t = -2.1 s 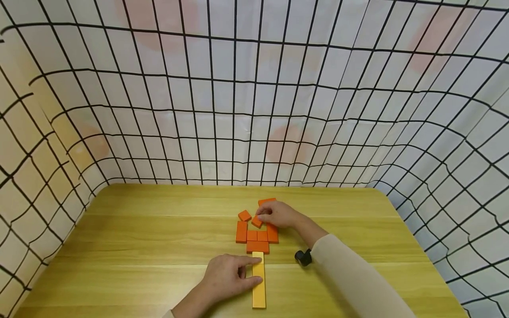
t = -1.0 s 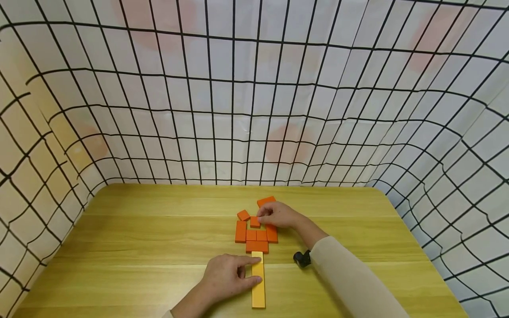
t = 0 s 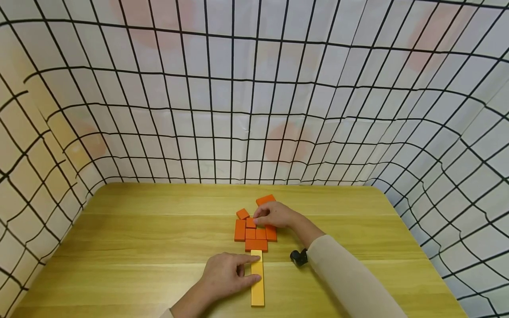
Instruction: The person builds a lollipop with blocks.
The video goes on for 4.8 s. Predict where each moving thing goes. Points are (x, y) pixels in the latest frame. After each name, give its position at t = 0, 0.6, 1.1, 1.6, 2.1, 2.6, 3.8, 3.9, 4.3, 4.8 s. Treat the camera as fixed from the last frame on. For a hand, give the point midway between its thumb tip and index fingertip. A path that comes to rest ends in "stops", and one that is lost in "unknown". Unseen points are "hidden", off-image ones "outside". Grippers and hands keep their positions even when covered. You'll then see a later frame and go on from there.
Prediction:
small orange square block: (243, 214) (243, 214) (243, 214) (243, 214) (243, 214) (243, 214) (245, 212) (247, 212) (252, 211) (254, 211)
right hand: (257, 221) (257, 222) (257, 222) (257, 221) (256, 220) (253, 211) (249, 209) (250, 209) (257, 209) (259, 210)

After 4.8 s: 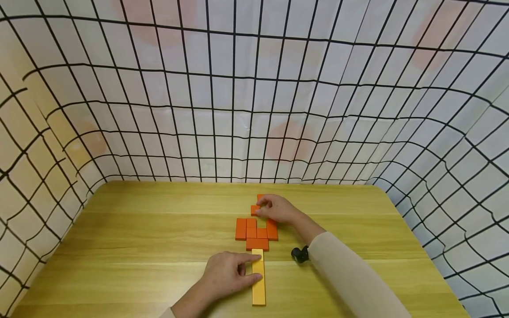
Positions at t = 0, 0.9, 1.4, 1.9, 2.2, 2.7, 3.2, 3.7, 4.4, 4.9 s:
small orange square block: (255, 210) (261, 215) (262, 217) (261, 220) stops
right hand: (260, 209) (266, 213) (265, 215) (264, 218) (265, 219) (264, 222) (265, 222) (267, 216) (279, 196) (276, 200)

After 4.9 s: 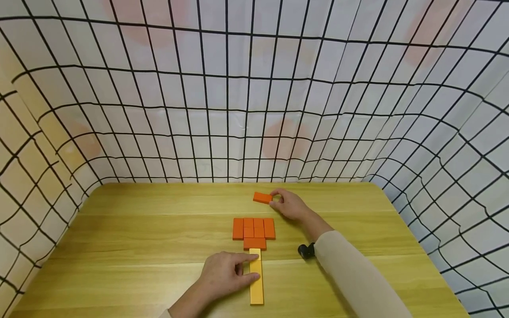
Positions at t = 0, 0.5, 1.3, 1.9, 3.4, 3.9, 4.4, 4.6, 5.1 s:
orange rectangular block: (262, 198) (262, 198) (254, 212) stops
right hand: (273, 199) (272, 200) (264, 210) (262, 211) (267, 213) (268, 213) (267, 213) (267, 214) (270, 224)

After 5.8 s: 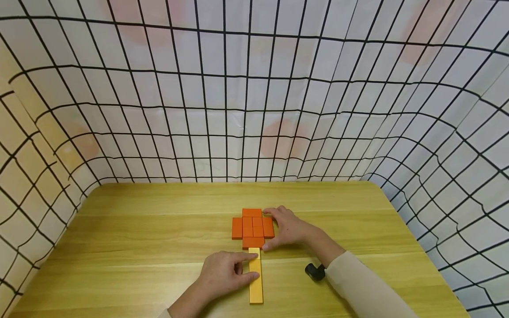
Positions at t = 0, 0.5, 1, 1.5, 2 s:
right hand: (266, 229) (266, 228) (270, 227) (267, 220) (254, 209)

